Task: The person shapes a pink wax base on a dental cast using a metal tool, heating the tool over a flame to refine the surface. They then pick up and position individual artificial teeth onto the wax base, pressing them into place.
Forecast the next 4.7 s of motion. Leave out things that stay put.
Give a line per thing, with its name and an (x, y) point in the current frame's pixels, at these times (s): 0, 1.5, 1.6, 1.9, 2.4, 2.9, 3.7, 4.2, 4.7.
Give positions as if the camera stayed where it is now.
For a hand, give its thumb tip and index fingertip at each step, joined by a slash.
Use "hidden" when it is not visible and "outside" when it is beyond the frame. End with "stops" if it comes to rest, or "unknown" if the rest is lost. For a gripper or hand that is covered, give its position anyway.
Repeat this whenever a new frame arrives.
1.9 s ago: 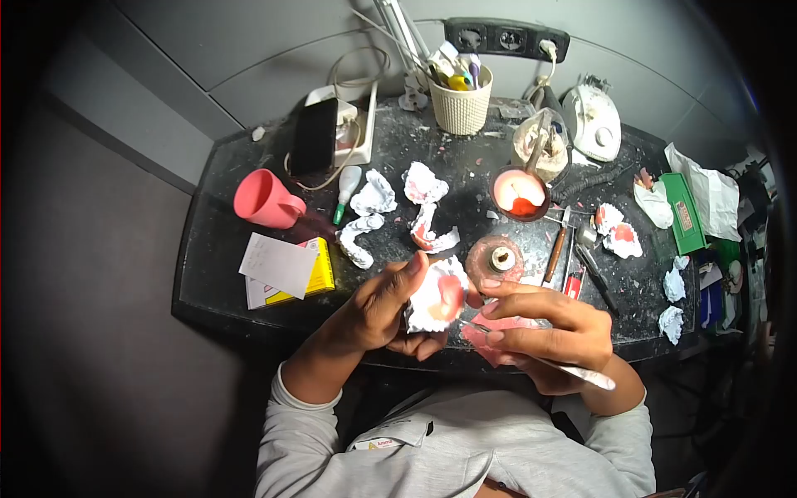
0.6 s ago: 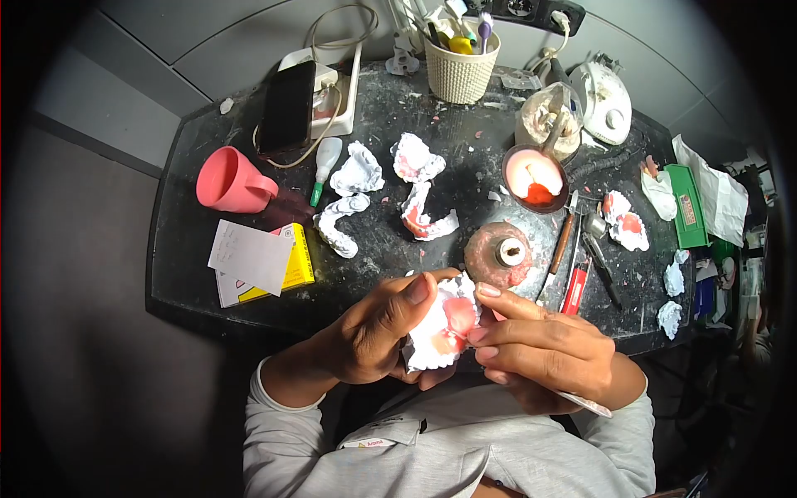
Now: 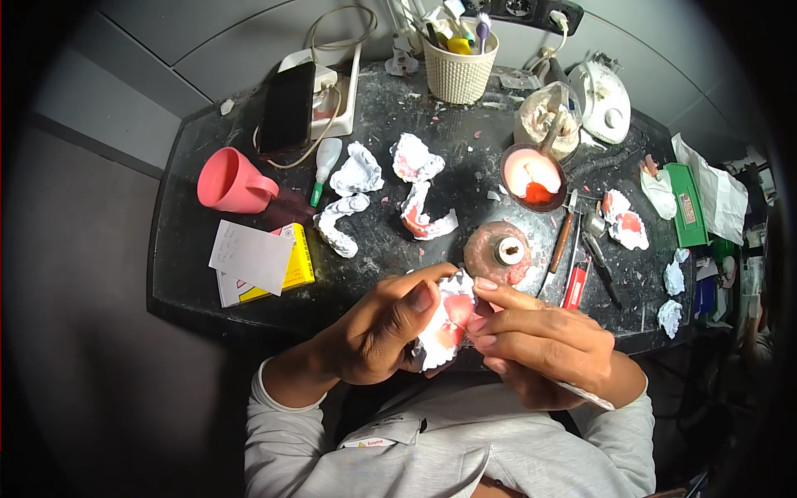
white dental cast with pink wax and teeth: (446, 321) (451, 301) (449, 300) (446, 300) (441, 300) (429, 292) (425, 318) (427, 324) (429, 326)
metal scalpel: (548, 378) (538, 373) (539, 377) (537, 380) (537, 376) (572, 360) (517, 377) (516, 377) (522, 373)
left hand: (417, 298)/(428, 255) (434, 321)/(474, 265) (423, 320)/(468, 270) unknown
right hand: (483, 356)/(483, 335) (482, 334)/(481, 317) (482, 335)/(479, 320) (478, 337)/(476, 322) (480, 336)/(475, 318) (518, 377)/(528, 331) (474, 352)/(466, 338) (468, 357)/(458, 344) (477, 352)/(466, 342)

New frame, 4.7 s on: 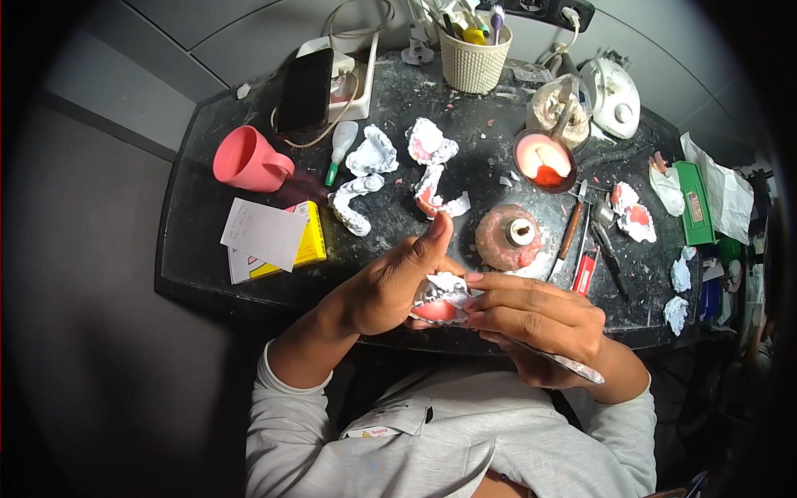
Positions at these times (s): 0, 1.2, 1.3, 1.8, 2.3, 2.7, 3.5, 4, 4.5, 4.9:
white dental cast with pink wax and teeth: (441, 299) (461, 286) (461, 286) (474, 276) (474, 277) (472, 276) (475, 274) (451, 266) (463, 277) (465, 276)
metal scalpel: (532, 350) (554, 356) (555, 357) (584, 335) (572, 338) (573, 332) (594, 320) (606, 331) (547, 339) (549, 335)
left hand: (423, 231)/(466, 272) (434, 383)/(478, 232) (434, 383)/(476, 232) (463, 385)/(476, 214) (471, 388)/(476, 226) (468, 391)/(470, 221) (458, 374)/(466, 213) (404, 226)/(487, 227) (460, 264)/(489, 240) (463, 270)/(497, 233)
right hand: (487, 329)/(478, 315) (505, 322)/(506, 300) (505, 325)/(505, 306) (534, 308)/(535, 289) (509, 313)/(515, 291) (513, 307)/(517, 285) (543, 324)/(545, 293) (556, 335)/(567, 316) (497, 309)/(500, 290) (501, 305)/(500, 285)

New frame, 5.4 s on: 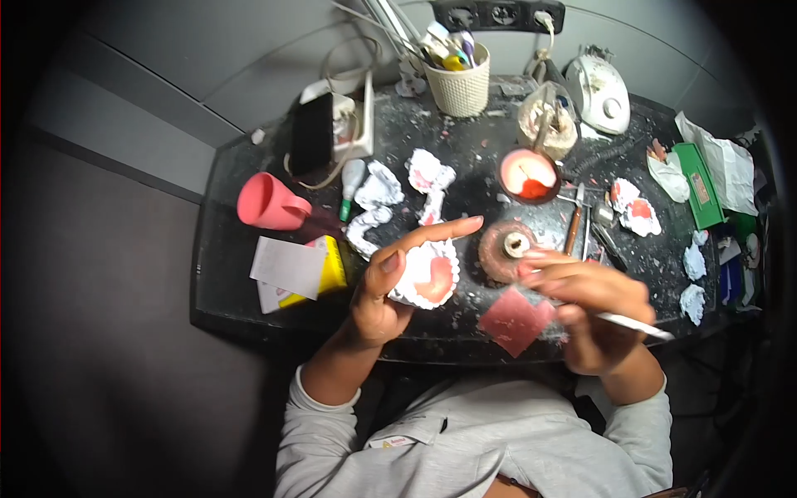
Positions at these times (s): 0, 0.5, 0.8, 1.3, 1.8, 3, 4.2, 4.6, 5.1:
white dental cast with pink wax and teeth: (426, 274) (375, 193) (372, 185) (359, 184) (362, 185) (393, 212) (449, 291) (444, 305) (441, 307)
metal scalpel: (594, 312) (649, 286) (655, 274) (638, 302) (642, 316) (643, 314) (612, 324) (567, 328) (562, 326)
left hand: (390, 246)/(459, 214) (346, 201)/(354, 147) (345, 199)/(340, 142) (332, 196)/(346, 149) (331, 198)/(348, 148) (349, 216)/(387, 169) (417, 250)/(463, 240) (439, 267)/(471, 256) (439, 264)/(466, 257)
right hand: (549, 308)/(543, 286) (636, 289)/(628, 268) (634, 281)/(623, 262) (589, 302)/(600, 295) (593, 318)/(604, 299) (599, 313)/(609, 293) (575, 307)/(585, 293) (513, 326)/(519, 305) (504, 327)/(507, 307)

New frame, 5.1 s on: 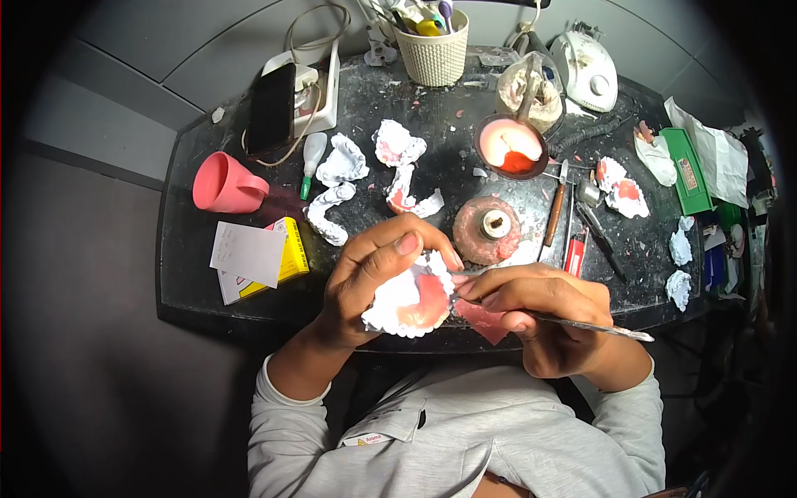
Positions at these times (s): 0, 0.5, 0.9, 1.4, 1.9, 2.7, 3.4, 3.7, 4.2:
white dental cast with pink wax and teeth: (412, 298) (415, 282) (457, 279) (457, 281) (419, 290) (419, 288) (444, 246) (449, 253) (395, 192)
metal scalpel: (554, 320) (556, 313) (566, 336) (562, 338) (563, 301) (559, 300) (639, 277) (627, 308) (621, 307)
left hand: (409, 247)/(441, 239) (396, 249)/(432, 230) (412, 291)/(422, 238) (415, 294)/(416, 241) (388, 237)/(429, 230) (391, 232)/(432, 243) (428, 313)/(387, 183) (447, 320)/(406, 200) (344, 186)/(380, 152)
right hand: (487, 320)/(491, 297) (498, 300)/(501, 277) (514, 298)/(512, 266) (495, 295)/(500, 268) (501, 299)/(498, 277) (500, 290)/(503, 277) (608, 304)/(600, 267) (573, 321)/(577, 276) (572, 315)/(589, 278)

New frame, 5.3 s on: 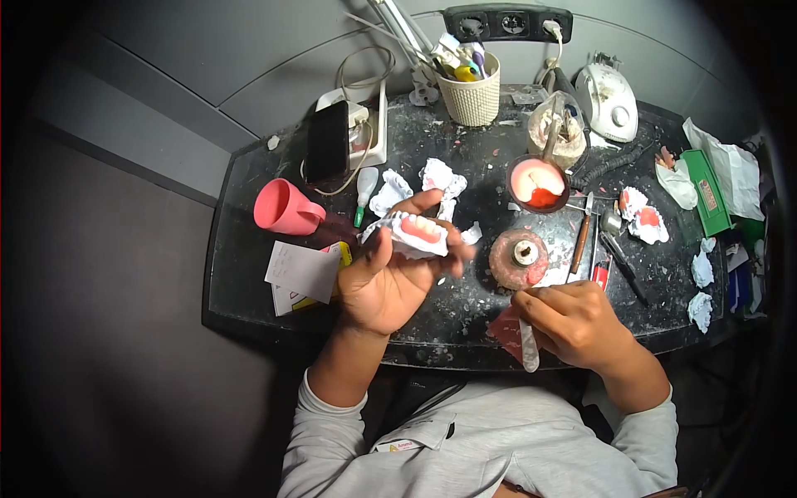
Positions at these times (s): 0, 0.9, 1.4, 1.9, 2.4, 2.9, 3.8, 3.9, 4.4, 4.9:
white dental cast with pink wax and teeth: (415, 234) (432, 248) (439, 258) (474, 295) (472, 298) (476, 298) (469, 292) (469, 292) (472, 289) (471, 271)
metal scalpel: (527, 336) (563, 329) (571, 325) (564, 360) (558, 375) (559, 374) (561, 366) (561, 366) (562, 359) (611, 333)
left hand: (368, 226)/(439, 197) (432, 263)/(434, 215) (458, 278)/(443, 230) (499, 311)/(480, 274) (503, 310)/(481, 276) (504, 305)/(484, 273) (492, 311)/(471, 278) (494, 310)/(469, 276) (492, 303)/(479, 274) (463, 284)/(476, 235)
right hand: (524, 326)/(521, 296) (530, 311)/(527, 294) (534, 312)/(536, 293) (513, 326)/(518, 304) (507, 328)/(511, 308) (506, 326)/(510, 307) (512, 324)/(514, 302) (513, 324)/(515, 302) (515, 310)/(518, 292) (569, 320)/(572, 300)

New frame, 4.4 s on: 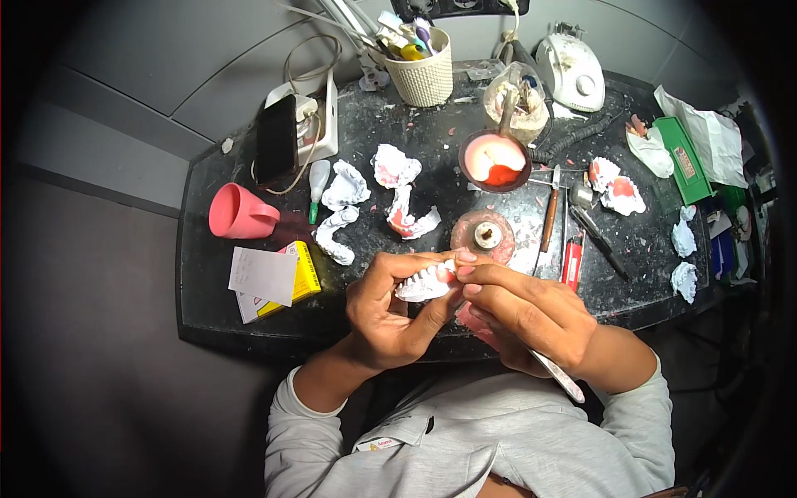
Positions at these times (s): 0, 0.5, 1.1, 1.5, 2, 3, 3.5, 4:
white dental cast with pink wax and teeth: (428, 281) (423, 262) (400, 247) (357, 218) (360, 200) (404, 238) (435, 256) (424, 247)
metal scalpel: (533, 352) (587, 322) (564, 344) (608, 291) (528, 278) (560, 188) stops
left hand: (452, 294)/(434, 264) (414, 279)/(427, 223) (360, 229)/(384, 195) (323, 193)/(372, 174) (322, 198)/(339, 163) (389, 237)/(379, 202) (430, 267)/(418, 231) (412, 247)/(405, 215)
right hand: (477, 302)/(476, 282) (537, 310)/(540, 287) (511, 315)/(517, 294) (555, 294)/(549, 292) (515, 251)/(524, 274) (554, 218)/(553, 238) (552, 215)/(554, 245) (555, 214)/(557, 244)

